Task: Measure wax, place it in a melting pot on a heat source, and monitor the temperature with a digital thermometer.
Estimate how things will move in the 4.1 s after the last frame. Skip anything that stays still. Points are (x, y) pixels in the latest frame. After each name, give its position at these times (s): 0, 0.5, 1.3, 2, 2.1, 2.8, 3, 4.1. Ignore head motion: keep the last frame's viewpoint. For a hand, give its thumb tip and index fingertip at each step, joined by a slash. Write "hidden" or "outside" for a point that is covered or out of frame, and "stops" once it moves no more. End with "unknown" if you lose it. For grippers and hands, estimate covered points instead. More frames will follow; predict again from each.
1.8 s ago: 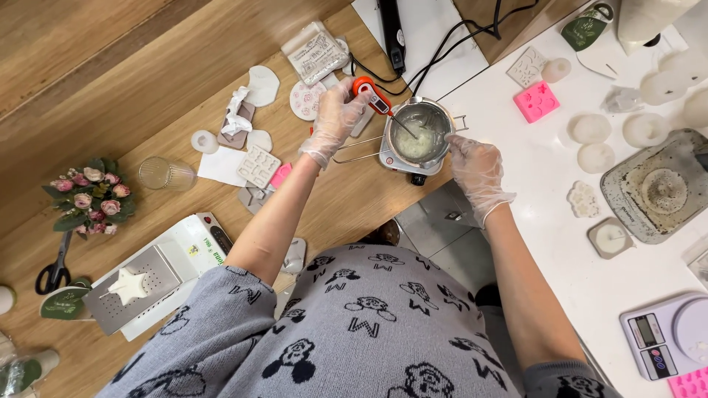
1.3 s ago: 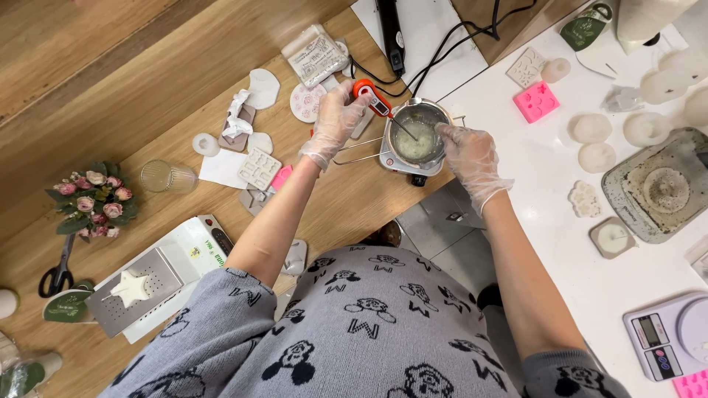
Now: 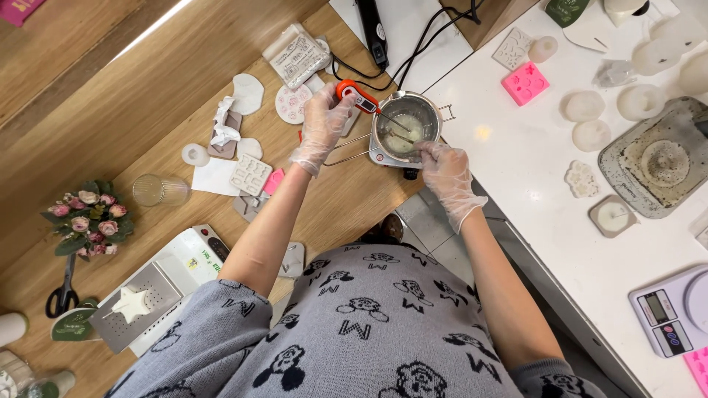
thin gold stirring spoon: (407, 140) (415, 146) (416, 149) (432, 122) (433, 128) (429, 123) (435, 119) (430, 133)
right hand: (423, 154)/(411, 150) (437, 156)/(425, 151) (443, 154)/(432, 150) (444, 124)/(440, 122) (447, 127)/(441, 125) (450, 119)/(442, 118) (453, 118)/(446, 116) (442, 127)/(434, 127)

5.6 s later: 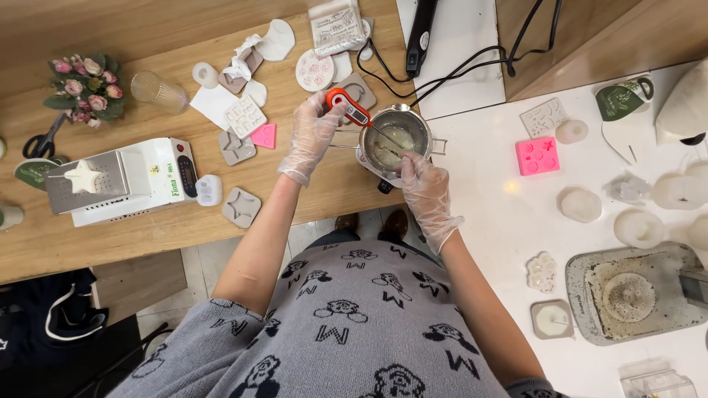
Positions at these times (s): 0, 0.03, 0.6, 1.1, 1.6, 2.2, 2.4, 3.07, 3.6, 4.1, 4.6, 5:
thin gold stirring spoon: (395, 155) (395, 156) (377, 169) (375, 167) (410, 167) (414, 160) (408, 167) (411, 167) (413, 170) (404, 172) (408, 173) (392, 178)
right hand: (403, 161)/(395, 154) (402, 161)/(394, 155) (380, 175)/(377, 165) (384, 179)/(376, 172) (417, 178)/(416, 171) (420, 174)/(415, 168) (416, 177)/(413, 177) (408, 175)/(410, 187) (408, 173)/(407, 198) (413, 177)/(411, 170) (413, 181)/(409, 173) (395, 184)/(392, 179)

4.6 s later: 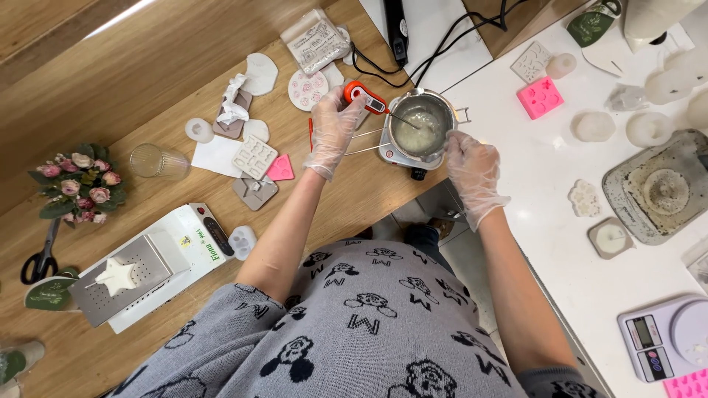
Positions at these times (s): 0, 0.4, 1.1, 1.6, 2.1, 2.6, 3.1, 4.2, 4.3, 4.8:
thin gold stirring spoon: (444, 137) (427, 150) (445, 133) (432, 134) (428, 136) (430, 138) (435, 136) (445, 138) (440, 133) (439, 135)
right hand: (452, 142)/(444, 137) (432, 154)/(427, 150) (456, 136)/(446, 131) (440, 147)/(432, 142) (438, 152)/(431, 145) (442, 140)/(434, 138) (448, 133)/(442, 135) (459, 128)/(452, 138) (452, 131)/(445, 139) (451, 131)/(446, 138)

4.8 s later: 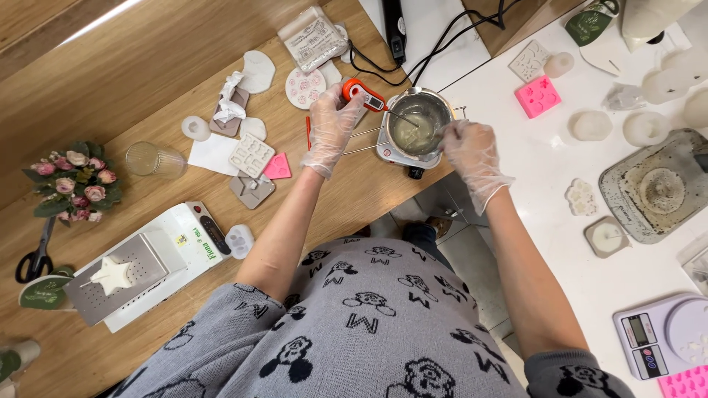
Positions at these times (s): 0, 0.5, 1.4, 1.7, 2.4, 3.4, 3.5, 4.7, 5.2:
orange digital probe thermometer: (368, 98) (367, 100) (370, 102) (371, 102) (370, 100) (418, 63) (423, 62) (433, 60) (430, 66)
thin gold stirring spoon: (437, 134) (440, 136) (442, 113) (448, 130) (423, 141) (446, 147) (451, 141) (427, 142) (437, 132)
left hand: (361, 98)/(353, 91) (362, 98)/(354, 90) (363, 101)/(355, 93) (363, 102)/(355, 93) (364, 99)/(356, 93) (417, 48)/(429, 23) (425, 46)/(442, 21) (442, 47)/(450, 28) (435, 50)/(444, 35)
right hand: (449, 130)/(444, 136) (450, 129)/(443, 134) (455, 119)/(444, 114) (461, 132)/(451, 129) (436, 147)/(427, 143) (458, 151)/(452, 144) (466, 140)/(459, 136) (445, 143)/(436, 140) (451, 134)/(440, 133)

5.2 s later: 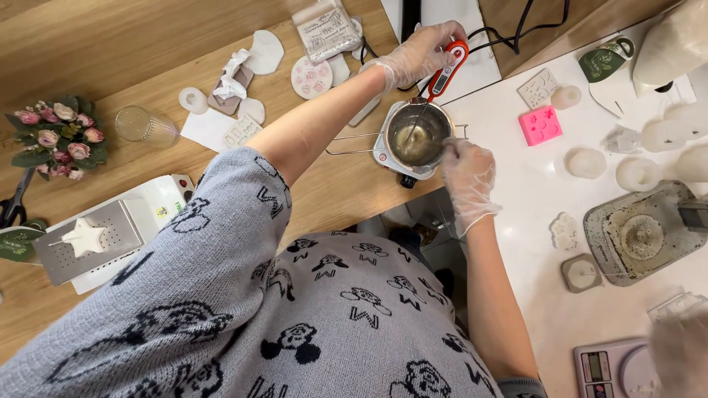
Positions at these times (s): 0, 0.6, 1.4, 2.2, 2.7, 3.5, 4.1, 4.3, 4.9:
orange digital probe thermometer: (444, 75) (443, 76) (443, 74) (435, 76) (433, 76) (429, 78) stops
left hand: (451, 60)/(463, 46) (449, 59)/(461, 44) (447, 59)/(458, 41) (437, 61)/(448, 43) (436, 60)/(444, 43) (431, 62)/(440, 41) (425, 64)/(433, 44) stops
right hand: (453, 148)/(442, 145) (452, 152)/(444, 147) (465, 153)/(457, 149) (461, 151)/(451, 145) (470, 152)/(461, 149) (469, 154)/(491, 131) (417, 180)/(418, 186) stops

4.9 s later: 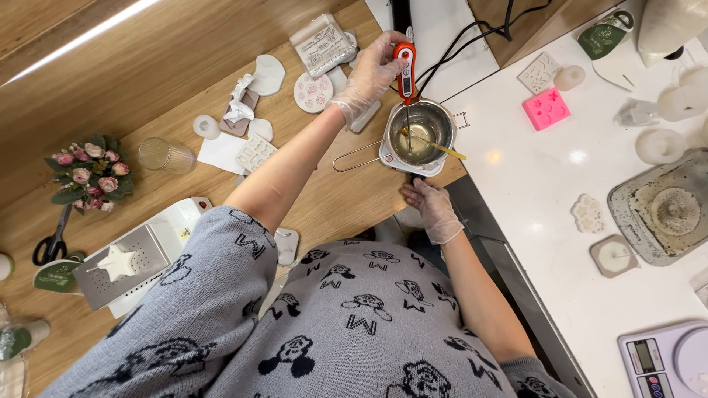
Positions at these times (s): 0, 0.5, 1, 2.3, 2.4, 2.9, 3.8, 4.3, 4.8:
orange digital probe thermometer: (406, 78) (412, 76) (396, 71) (172, 215) (170, 226) (177, 195) (354, 138) (349, 141) (355, 156)
crumpled white tissue: (239, 99) (239, 99) (239, 99) (239, 99) (239, 99) (274, 80) (445, 101) (426, 131) (426, 135)
left hand: (405, 63)/(410, 43) (414, 64)/(419, 42) (392, 59)/(393, 34) (154, 229)/(149, 229) (147, 241)/(141, 241) (151, 206)/(142, 201) (331, 140)/(313, 131) (324, 144)/(312, 135) (331, 161)/(316, 152)
right hand: (419, 180)/(415, 183) (422, 182)/(436, 179) (474, 175)/(495, 156) (271, 116)/(262, 108) (249, 117)/(243, 106) (259, 84)/(263, 78) (456, 111)/(453, 113) (437, 132)/(447, 119) (445, 134)/(452, 124)

